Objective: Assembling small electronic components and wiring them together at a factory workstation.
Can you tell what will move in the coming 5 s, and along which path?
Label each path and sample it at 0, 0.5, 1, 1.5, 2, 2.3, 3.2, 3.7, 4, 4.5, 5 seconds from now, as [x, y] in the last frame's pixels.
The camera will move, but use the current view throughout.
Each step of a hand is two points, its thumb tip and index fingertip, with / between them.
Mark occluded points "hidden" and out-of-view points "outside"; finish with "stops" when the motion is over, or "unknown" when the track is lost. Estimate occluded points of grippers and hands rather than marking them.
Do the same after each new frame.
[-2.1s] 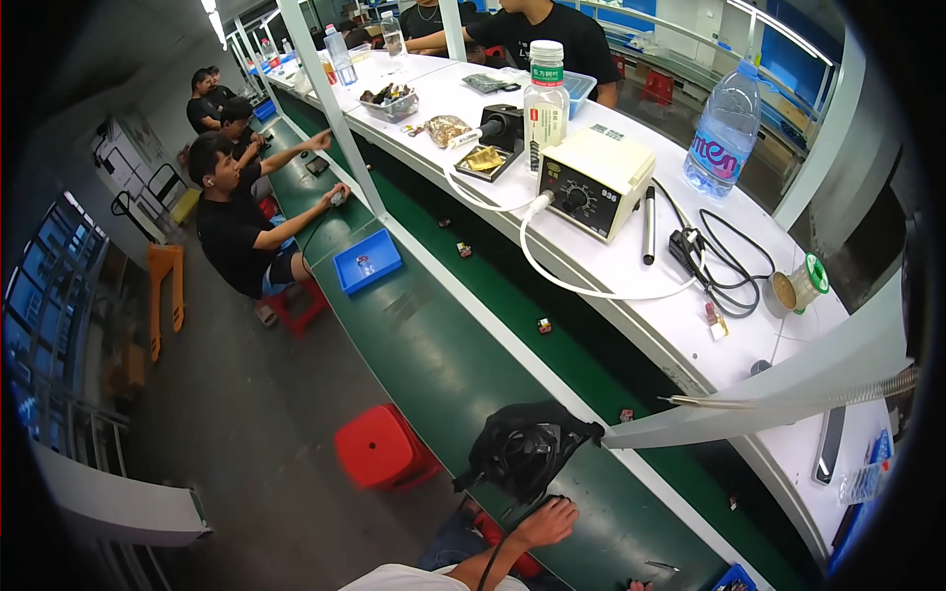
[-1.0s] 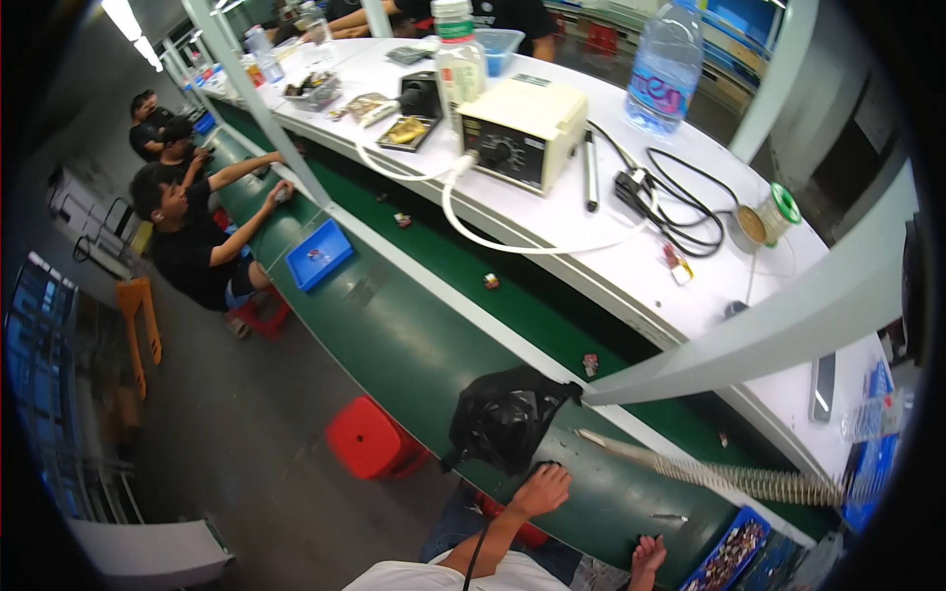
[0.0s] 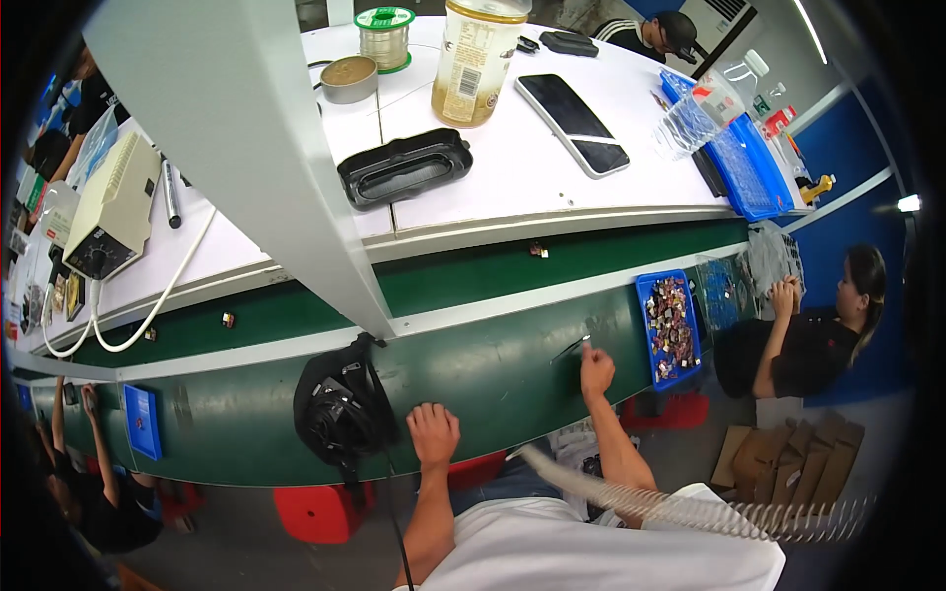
black tweezers: [569, 349] [569, 349] [569, 349] [569, 349] [569, 349] [578, 348] [576, 383] [581, 400] [598, 414] [552, 421] [538, 433]
small circuit module with battery: [538, 251] [530, 253] [520, 268] [496, 410] [476, 442] [475, 441] [466, 396] stops
small circuit module with battery: [317, 328] [317, 328] [317, 328] [317, 328] [317, 328] [317, 328] [317, 328] [317, 328] [272, 321] [231, 405] [439, 502]
left hand: [445, 413]/[440, 414] [444, 416]/[438, 418] [446, 414]/[442, 416] [487, 410]/[487, 395] [468, 441]/[470, 428] [465, 440]/[467, 428] [394, 501]/[399, 503] [264, 322]/[260, 315] [296, 311]/[290, 305] [256, 389]/[259, 390] [429, 503]/[433, 496]
right hand: [581, 344]/[582, 359] [520, 260]/[548, 242] [518, 274]/[533, 264] [504, 419]/[507, 390] [573, 343]/[577, 358] [573, 344]/[574, 355] [583, 370]/[586, 383] [583, 386]/[582, 396] [602, 407]/[599, 417] [561, 410]/[557, 403] [563, 411]/[553, 419]

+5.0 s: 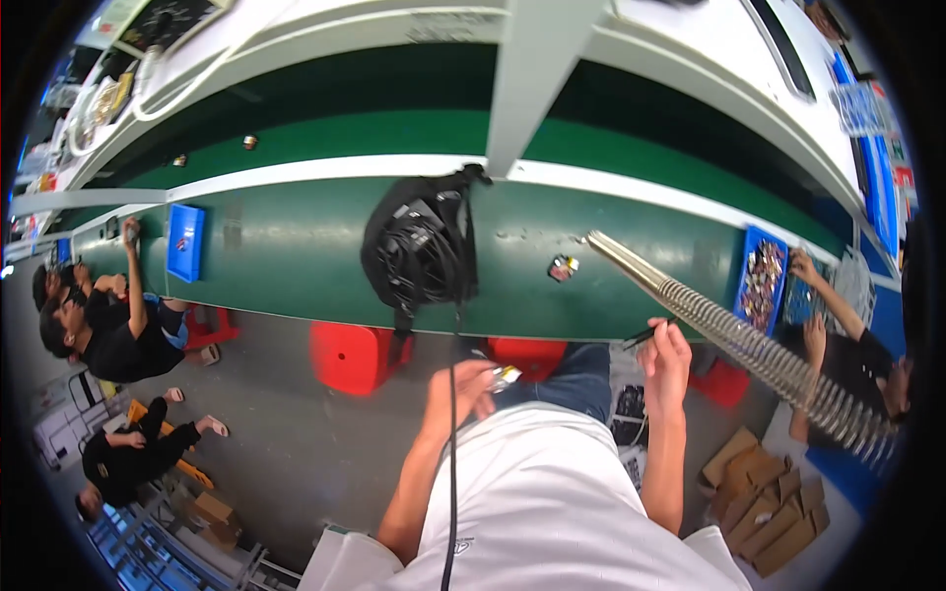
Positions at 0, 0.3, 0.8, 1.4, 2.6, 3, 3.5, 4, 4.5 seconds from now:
black tweezers: [646, 334] [685, 361] [720, 388] [694, 380] [688, 348] [706, 353] [699, 343] stops
small circuit module with battery: [503, 378] [594, 356] [610, 348] [606, 337] [607, 335] [610, 333] [613, 340] stops
left hand: [486, 375]/[491, 369] [575, 356]/[586, 336] [593, 361]/[608, 322] [589, 353]/[601, 312] [592, 332]/[600, 310] [592, 334]/[602, 309] [593, 339]/[606, 313] [591, 342]/[611, 319] [598, 338]/[611, 318]
right hand: [663, 323]/[648, 328] [691, 350]/[672, 352] [664, 400]/[686, 387] [652, 385]/[664, 374] [657, 356]/[655, 350] [671, 361]/[675, 351] [652, 354]/[655, 342] stops

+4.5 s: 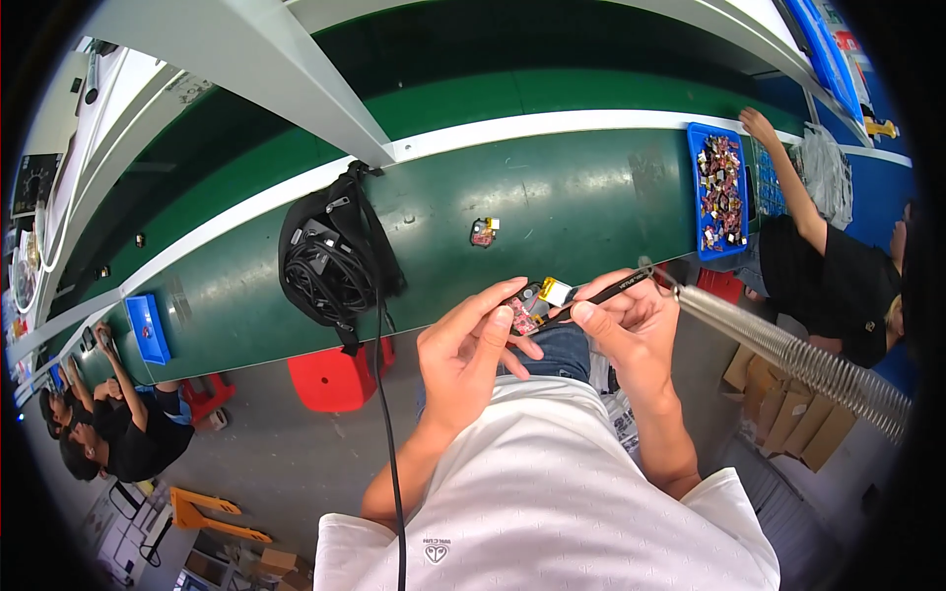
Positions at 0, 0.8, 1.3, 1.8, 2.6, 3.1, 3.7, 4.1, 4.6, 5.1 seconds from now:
left hand: [506, 311]/[519, 282] [512, 317]/[522, 289] [509, 318]/[524, 292] [504, 314]/[520, 288] [502, 310]/[518, 280] [501, 303]/[518, 283] [527, 294]/[543, 281] [520, 292]/[536, 280] [504, 294]/[524, 282] [494, 290]/[513, 277]
right hand: [578, 303]/[582, 293] [570, 316]/[576, 303] [565, 320]/[573, 308] [561, 320]/[569, 307] [560, 316]/[567, 301] [557, 314]/[564, 301] [588, 292]/[597, 281] [578, 294]/[591, 280] [570, 301]/[578, 286] [573, 314]/[582, 314]

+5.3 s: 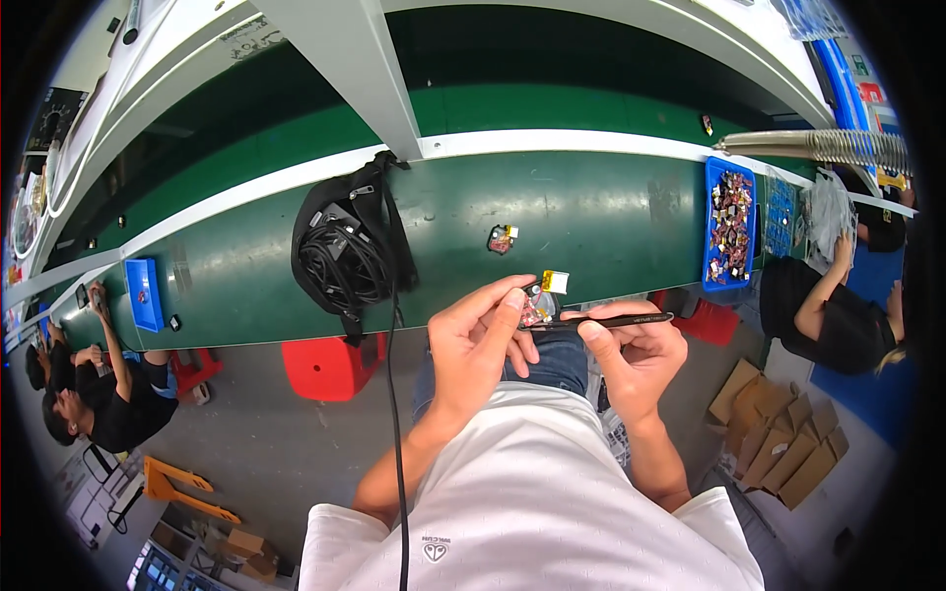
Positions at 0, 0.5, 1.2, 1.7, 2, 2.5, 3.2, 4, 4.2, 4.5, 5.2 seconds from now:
black tweezers: [599, 322] [608, 314] [605, 307] [602, 309] [602, 310] [601, 310] [620, 307] [610, 335] [613, 340] [608, 356] [598, 357]
small circuit module with battery: [540, 303] [537, 305] [587, 311] [601, 316] [604, 318] [604, 314] [584, 301] [583, 284] [583, 283] [589, 284] [592, 293]
left hand: [520, 296]/[533, 282] [524, 299]/[536, 281] [535, 321]/[550, 298] [533, 327]/[552, 308] [535, 330]/[555, 307] [532, 327]/[551, 309] [527, 318]/[544, 304] [528, 309]/[543, 296] [530, 312]/[543, 296] [543, 325]/[547, 294] [536, 317]/[541, 296]
right hand: [586, 324]/[592, 328] [587, 318]/[594, 305] [586, 316]/[592, 303] [582, 319]/[588, 307] [579, 322]/[585, 311] [576, 325]/[583, 314] [590, 318]/[597, 316] [579, 339]/[596, 340] [581, 340]/[590, 338] [578, 348]/[586, 351] [577, 343]/[582, 349]

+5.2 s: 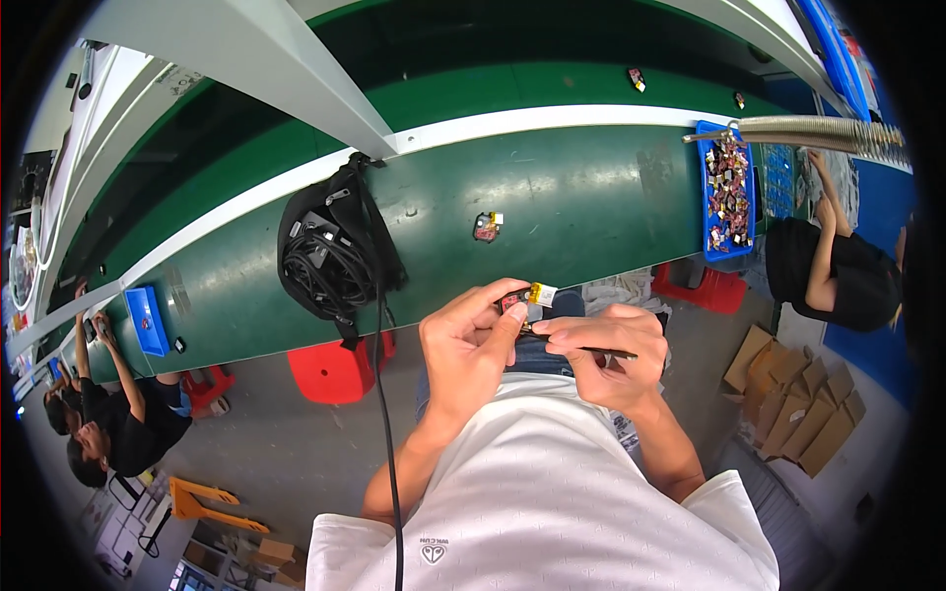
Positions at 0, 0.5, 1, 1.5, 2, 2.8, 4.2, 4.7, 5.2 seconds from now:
black tweezers: [585, 347] [550, 297] [567, 171] [606, 98] [586, 289] [618, 275] [616, 296] [615, 297] [620, 306]
small circuit module with battery: [486, 228] [486, 228] [486, 228] [482, 230] [501, 241] [552, 265] [560, 277] stops
small circuit module with battery: [522, 303] [552, 304] [546, 155] [546, 65] stops
left hand: [518, 309]/[522, 286] [523, 319]/[512, 280] [474, 280]/[461, 266] [476, 238]/[466, 235] [489, 247]/[481, 246] [532, 272]/[530, 261] [534, 271]/[546, 258] stops
right hand: [563, 334]/[567, 340] [542, 305]/[541, 300] [548, 150]/[557, 177] [595, 91]/[586, 109] [600, 267]/[577, 288] [603, 280]/[608, 270] [590, 300]/[598, 300] [590, 300]/[596, 298] [593, 308]/[604, 298]

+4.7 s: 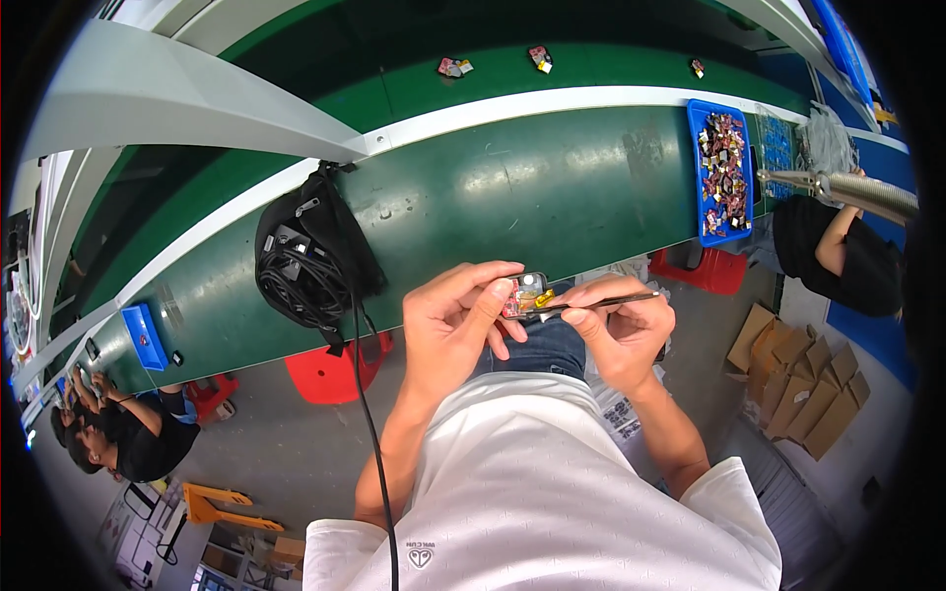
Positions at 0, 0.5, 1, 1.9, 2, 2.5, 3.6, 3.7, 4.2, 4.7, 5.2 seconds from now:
black tweezers: [594, 304] [598, 315] [593, 331] [588, 339] [588, 339] [597, 271] [455, 78] [457, 76] [479, 58] [513, 124] [545, 218]
small circuit module with battery: [526, 294] [532, 292] [534, 295] [535, 296] [536, 295] [504, 275] [415, 76] [400, 83] stops
small circuit module with battery: [540, 58] [540, 58] [540, 58] [540, 58] [540, 58] [540, 58] [540, 58] [540, 58] [429, 53] [454, 130] [518, 277]
left hand: [505, 282]/[519, 267] [507, 278]/[520, 266] [512, 283]/[523, 269] [518, 291]/[522, 270] [519, 290]/[523, 271] [483, 269]/[487, 254] [442, 290]/[436, 274] [440, 292]/[435, 276] [430, 299]/[425, 285] [452, 269]/[448, 252] [500, 271]/[505, 255]
right hand: [566, 309]/[573, 306] [569, 318]/[580, 307] [564, 324]/[570, 322] [564, 321]/[569, 329] [564, 321]/[568, 329] [619, 247]/[610, 240] [442, 83]/[454, 99] [443, 81]/[453, 97] [457, 75]/[475, 81] [495, 160]/[509, 158] [528, 245]/[540, 245]

